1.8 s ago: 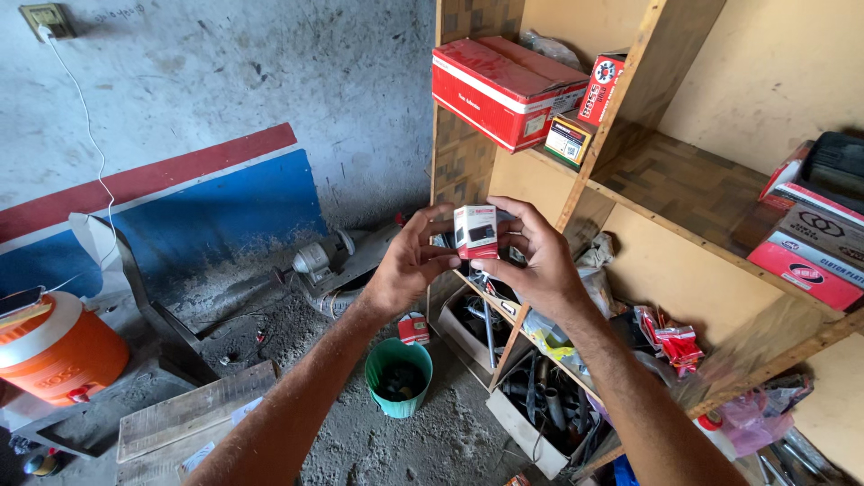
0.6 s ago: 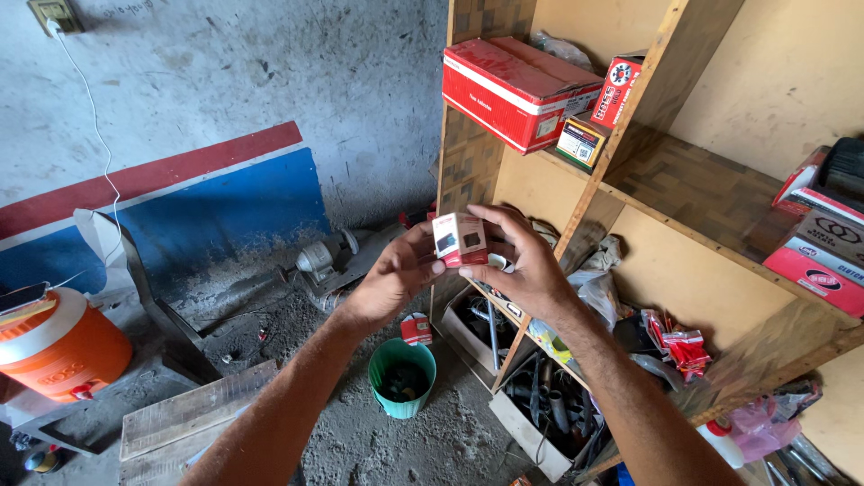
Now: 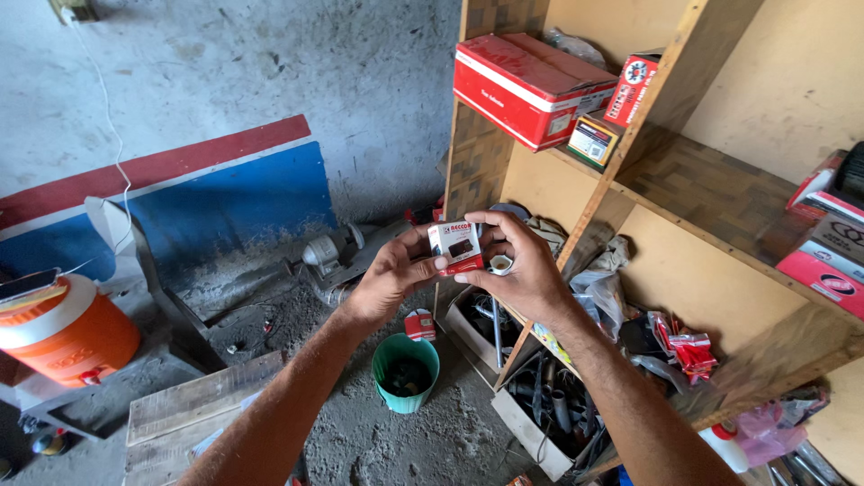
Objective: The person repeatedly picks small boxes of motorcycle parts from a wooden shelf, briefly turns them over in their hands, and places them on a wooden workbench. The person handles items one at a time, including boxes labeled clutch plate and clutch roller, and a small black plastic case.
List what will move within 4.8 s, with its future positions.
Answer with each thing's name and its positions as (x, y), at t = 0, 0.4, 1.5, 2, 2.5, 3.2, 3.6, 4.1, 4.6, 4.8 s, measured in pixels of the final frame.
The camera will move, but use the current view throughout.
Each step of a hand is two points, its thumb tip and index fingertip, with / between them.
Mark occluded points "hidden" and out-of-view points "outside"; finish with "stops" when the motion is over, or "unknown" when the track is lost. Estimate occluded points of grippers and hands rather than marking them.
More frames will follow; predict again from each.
small red and white parts box: (456, 247) (397, 268) (257, 386) (271, 395) (282, 404) (286, 414) (285, 417) (265, 417) hidden hidden
left hand: (443, 261)/(451, 233) (395, 291)/(397, 248) (261, 408)/(261, 370) (265, 419)/(259, 387) (261, 448)/(260, 413) (269, 437)/(253, 417) (269, 437)/(254, 417) (265, 429)/(245, 407) (261, 375)/(237, 353) (252, 357)/(225, 331)
right hand: (461, 281)/(469, 221) (409, 292)/(412, 244) (270, 396)/(263, 369) (285, 405)/(276, 379) (295, 411)/(289, 394) (296, 420)/(293, 403) (297, 425)/(293, 399) (292, 405)/(290, 377) (278, 361)/(283, 325) (289, 344)/(297, 307)

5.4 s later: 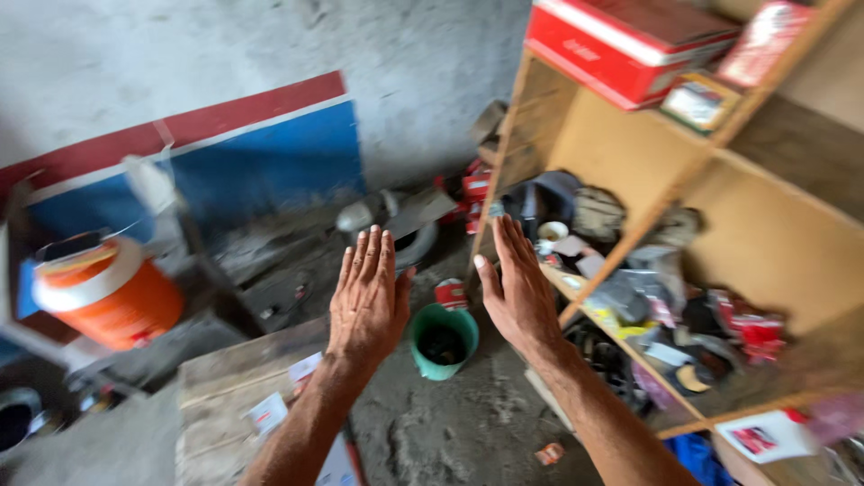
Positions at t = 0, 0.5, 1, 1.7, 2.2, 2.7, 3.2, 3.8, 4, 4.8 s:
left hand: (408, 270)/(384, 231) (589, 254)/(572, 205) (758, 269)/(745, 218) (861, 247)/outside outside outside outside (855, 282)/(859, 246) outside/(853, 237) (821, 262)/(807, 260)
right hand: (479, 261)/(500, 217) (692, 242)/(738, 199) outside outside outside outside outside outside outside outside

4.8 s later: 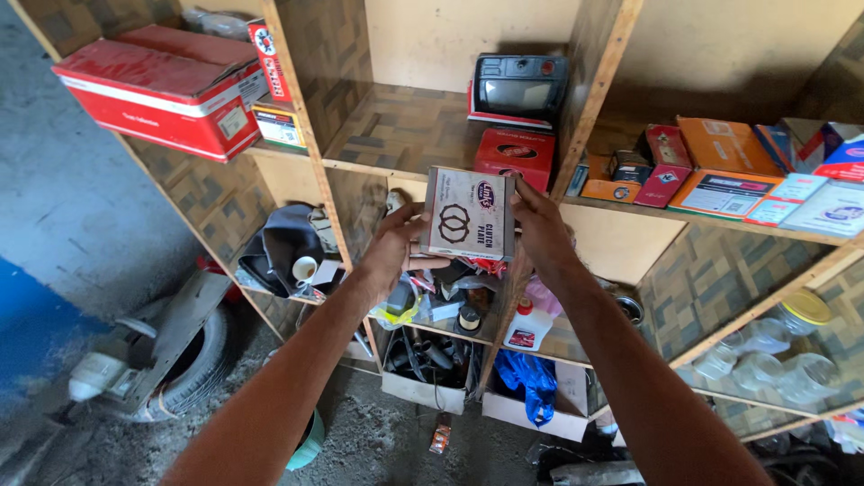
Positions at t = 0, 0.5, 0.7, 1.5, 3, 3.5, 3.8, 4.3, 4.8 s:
white Links clutch plate box: (468, 213) (475, 229) (475, 233) (445, 228) (312, 294) (222, 349) (184, 384) (138, 448) outside
left hand: (428, 214)/(436, 209) (443, 234)/(429, 194) (448, 241)/(430, 204) (428, 266)/(395, 243) (300, 363)/(251, 301) (210, 428)/(155, 364) (171, 465)/(109, 411) outside outside
right hand: (514, 201)/(511, 177) (515, 201)/(508, 180) (515, 202)/(506, 195) (496, 217)/(485, 195) (339, 295)/(347, 254) (244, 391)/(252, 298) (230, 436)/(221, 330) outside/(172, 393) outside/(133, 464)

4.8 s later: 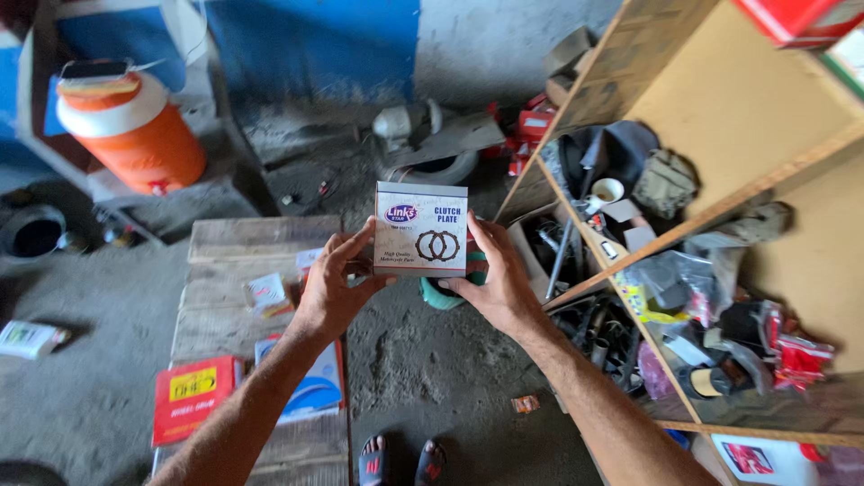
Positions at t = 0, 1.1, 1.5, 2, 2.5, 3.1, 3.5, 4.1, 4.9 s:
white Links clutch plate box: (421, 229) (301, 297) (288, 324) (279, 328) (261, 286) (267, 273) (261, 270) (250, 291) (250, 291)
left hand: (390, 282)/(373, 218) (304, 339)/(284, 299) (295, 364)/(276, 328) (287, 368)/(266, 335) (274, 320)/(255, 295) (277, 306)/(262, 286) (272, 301)/(252, 283) (267, 298)/(242, 276) (253, 284)/(222, 253)
right hand: (444, 284)/(466, 209) (350, 335)/(349, 279) (337, 352)/(334, 305) (324, 356)/(321, 309) (313, 306)/(307, 272) (308, 292)/(303, 264) (303, 288)/(305, 259) (302, 281)/(315, 248) (301, 273)/(318, 230)

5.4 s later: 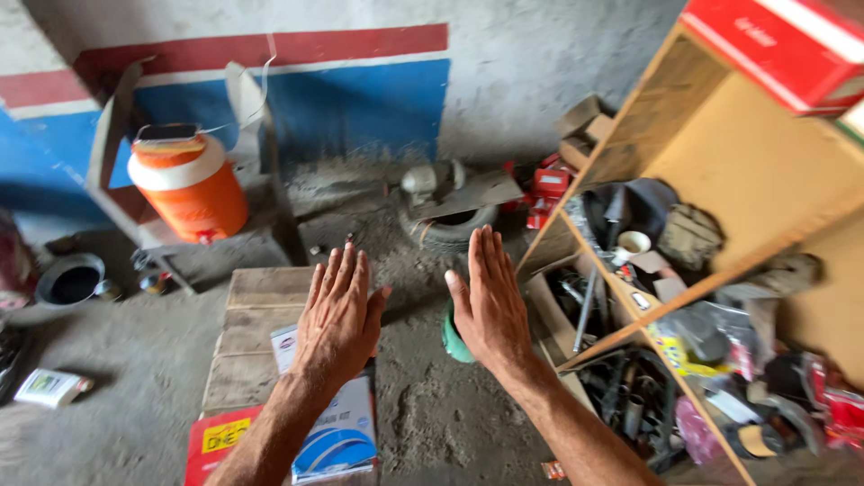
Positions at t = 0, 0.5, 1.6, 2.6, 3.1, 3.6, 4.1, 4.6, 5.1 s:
left hand: (383, 291)/(358, 253) (511, 259)/(485, 215) outside outside outside outside outside outside outside
right hand: (451, 276)/(480, 231) (614, 263)/(671, 214) outside outside outside outside outside outside outside

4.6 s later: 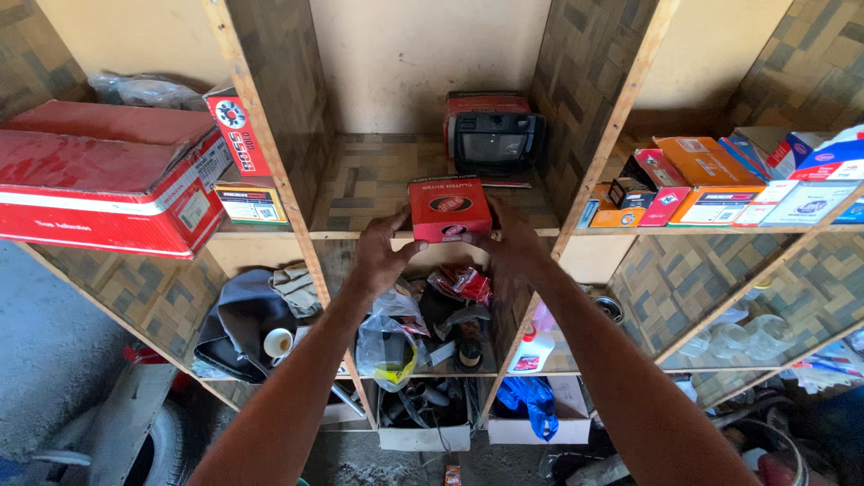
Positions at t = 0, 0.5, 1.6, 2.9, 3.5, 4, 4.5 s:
red clutch outer box: (450, 211) (450, 218) (444, 224) (429, 228) (416, 227) (398, 274) (320, 385)
left hand: (427, 246)/(408, 205) (422, 256)/(410, 216) (431, 277)/(399, 197) (444, 280)/(389, 213) (459, 286)/(368, 228) (408, 334)/(340, 292) (352, 469)/(233, 412)
right hand: (463, 239)/(477, 198) (460, 255)/(488, 183) (457, 258)/(466, 207) (462, 246)/(465, 200) (469, 231)/(468, 199) (448, 263)/(431, 228) (375, 354)/(342, 316)

